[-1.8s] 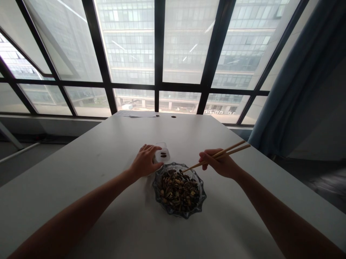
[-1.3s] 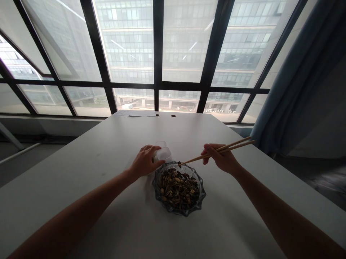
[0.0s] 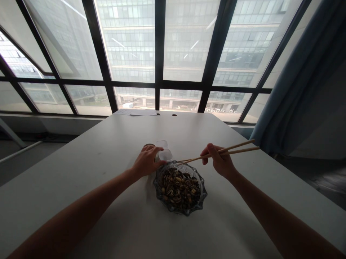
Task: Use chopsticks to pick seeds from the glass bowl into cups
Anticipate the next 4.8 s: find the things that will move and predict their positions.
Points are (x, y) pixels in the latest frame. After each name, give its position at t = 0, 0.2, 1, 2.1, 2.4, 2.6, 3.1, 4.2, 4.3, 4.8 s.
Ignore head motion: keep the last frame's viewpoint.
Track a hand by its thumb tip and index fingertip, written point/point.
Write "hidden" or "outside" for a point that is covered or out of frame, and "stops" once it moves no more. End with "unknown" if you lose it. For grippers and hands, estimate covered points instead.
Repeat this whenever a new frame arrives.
pair of wooden chopsticks: (217, 153) (216, 157) (211, 160) (211, 162) (210, 160) (214, 154) (212, 152) (215, 151) (214, 151) (182, 155)
pale elongated seed: hidden hidden hidden hidden hidden (183, 175) (181, 164) (179, 154) (178, 153) hidden
left hand: (166, 161)/(163, 150) (165, 161)/(164, 153) (146, 151)/(148, 142) (142, 156)/(146, 143) (140, 152)/(141, 144) (134, 151)/(137, 150) (151, 173)/(148, 155) (150, 171)/(149, 154) stops
right hand: (208, 144)/(201, 157) (200, 152)/(199, 163) (193, 159)/(199, 170) (191, 162)/(198, 174) (195, 156)/(198, 167) (200, 149)/(202, 160) (204, 142)/(204, 153) (209, 138)/(208, 150) (208, 139)/(208, 150) (170, 147)/(170, 157)

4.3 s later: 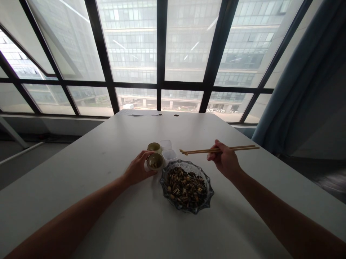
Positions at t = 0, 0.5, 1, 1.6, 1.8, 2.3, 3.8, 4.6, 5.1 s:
pair of wooden chopsticks: (221, 150) (189, 154) (216, 161) (222, 160) (227, 162) (222, 161) (218, 156) (234, 153) (223, 154)
left hand: (155, 171)/(154, 153) (156, 171)/(155, 153) (157, 172)/(155, 153) (157, 171)/(154, 153) (157, 171)/(154, 153) (157, 172)/(154, 153) (157, 171)/(154, 153) (156, 171)/(155, 154) (151, 158)/(152, 149)
right hand: (214, 138)/(214, 149) (177, 146)/(176, 156) (201, 154)/(200, 166) (204, 154)/(203, 166) (209, 158)/(211, 173) (206, 157)/(206, 170) (207, 149)/(205, 159) (220, 147)/(215, 157) (213, 147)/(209, 156)

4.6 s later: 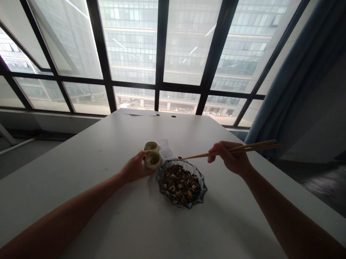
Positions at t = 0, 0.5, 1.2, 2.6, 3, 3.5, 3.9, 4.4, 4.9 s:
pair of wooden chopsticks: (226, 151) (217, 152) (216, 154) (178, 140) (169, 141) (200, 137) (213, 153) (212, 158) (211, 158)
left hand: (152, 169)/(152, 153) (148, 156)/(150, 148) (145, 154)/(143, 153) (145, 156)/(145, 144) (145, 156)/(145, 145) (146, 155)/(142, 144) (146, 154)/(143, 148) stops
right hand: (214, 145)/(209, 155) (207, 146)/(204, 154) (201, 151)/(200, 160) (165, 135)/(167, 144) (156, 139)/(162, 147) (188, 128)/(185, 141) (198, 153)/(203, 164) (196, 161)/(204, 169) (196, 161)/(203, 171)

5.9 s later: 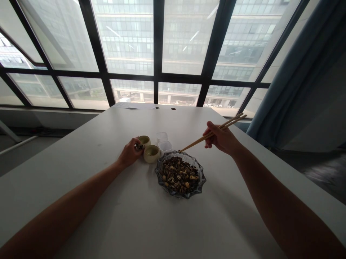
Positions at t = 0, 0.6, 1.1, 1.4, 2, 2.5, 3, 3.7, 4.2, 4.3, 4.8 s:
pair of wooden chopsticks: (213, 132) (217, 133) (220, 127) (223, 126) (166, 132) (174, 135) (206, 142) (204, 144) (202, 148) stops
small round brown nut: (180, 151) (178, 154) (185, 134) (182, 132) hidden hidden hidden hidden hidden hidden hidden
left hand: (144, 149)/(140, 144) (144, 150)/(142, 136) (142, 149)/(142, 135) (143, 149)/(142, 136) (144, 150)/(143, 136) (144, 149)/(142, 135) (144, 147)/(140, 135) (142, 144)/(143, 141) (151, 161)/(151, 146) stops
right hand: (208, 122)/(204, 135) (213, 123)/(206, 136) (221, 111)/(215, 126) (223, 111)/(213, 127) (152, 129)/(158, 137) (163, 132)/(163, 139) (193, 136)/(193, 147) (191, 142)/(193, 153) (187, 149)/(192, 158) (189, 147)/(193, 157) (188, 143)/(192, 155)

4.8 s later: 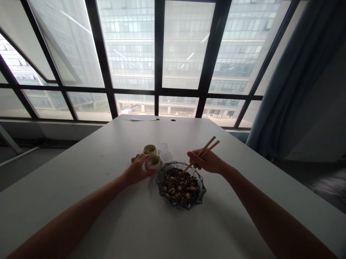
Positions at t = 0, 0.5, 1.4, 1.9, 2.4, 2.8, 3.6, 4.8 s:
pair of wooden chopsticks: (200, 156) (206, 148) (208, 154) (192, 160) (200, 156) (197, 159) (205, 148) (213, 142)
striped sunflower seed: hidden (179, 163) (169, 160) hidden hidden hidden hidden hidden
black seed: hidden hidden hidden hidden hidden hidden (177, 164) (179, 151)
left hand: (154, 171)/(152, 157) (154, 172)/(153, 156) (153, 172)/(153, 155) (153, 171)/(154, 154) (154, 170)/(151, 154) (154, 170)/(151, 154) (153, 168)/(151, 154) (163, 161)/(164, 157)
right hand: (187, 153)/(192, 165) (200, 137)/(201, 149) (194, 145)/(190, 156) (180, 155)/(177, 161) (186, 155)/(188, 165) (183, 159)/(188, 168) (195, 140)/(197, 151) (208, 133)/(202, 144)

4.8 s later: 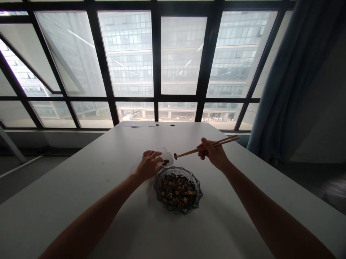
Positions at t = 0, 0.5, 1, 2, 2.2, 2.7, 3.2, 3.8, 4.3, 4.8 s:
pair of wooden chopsticks: (208, 147) (196, 153) (199, 156) (196, 161) (196, 161) (198, 159) (196, 162) (201, 152) (203, 151) (197, 148)
small pale nut: hidden hidden hidden hidden hidden hidden hidden (174, 169) (176, 163) (167, 148)
left hand: (162, 166)/(162, 163) (163, 166)/(162, 162) (161, 167)/(162, 162) (142, 156)/(140, 151) (144, 157)/(141, 151) (146, 159)/(144, 150) (146, 161)/(146, 155) (146, 163)/(145, 158) stops
right hand: (202, 138)/(198, 148) (189, 147)/(186, 155) (187, 152)/(191, 163) (181, 163)/(190, 171) (181, 162)/(189, 171) (183, 160)/(191, 169) (181, 163)/(191, 172) (193, 145)/(195, 155) (196, 142)/(199, 151) (190, 139)/(188, 148)

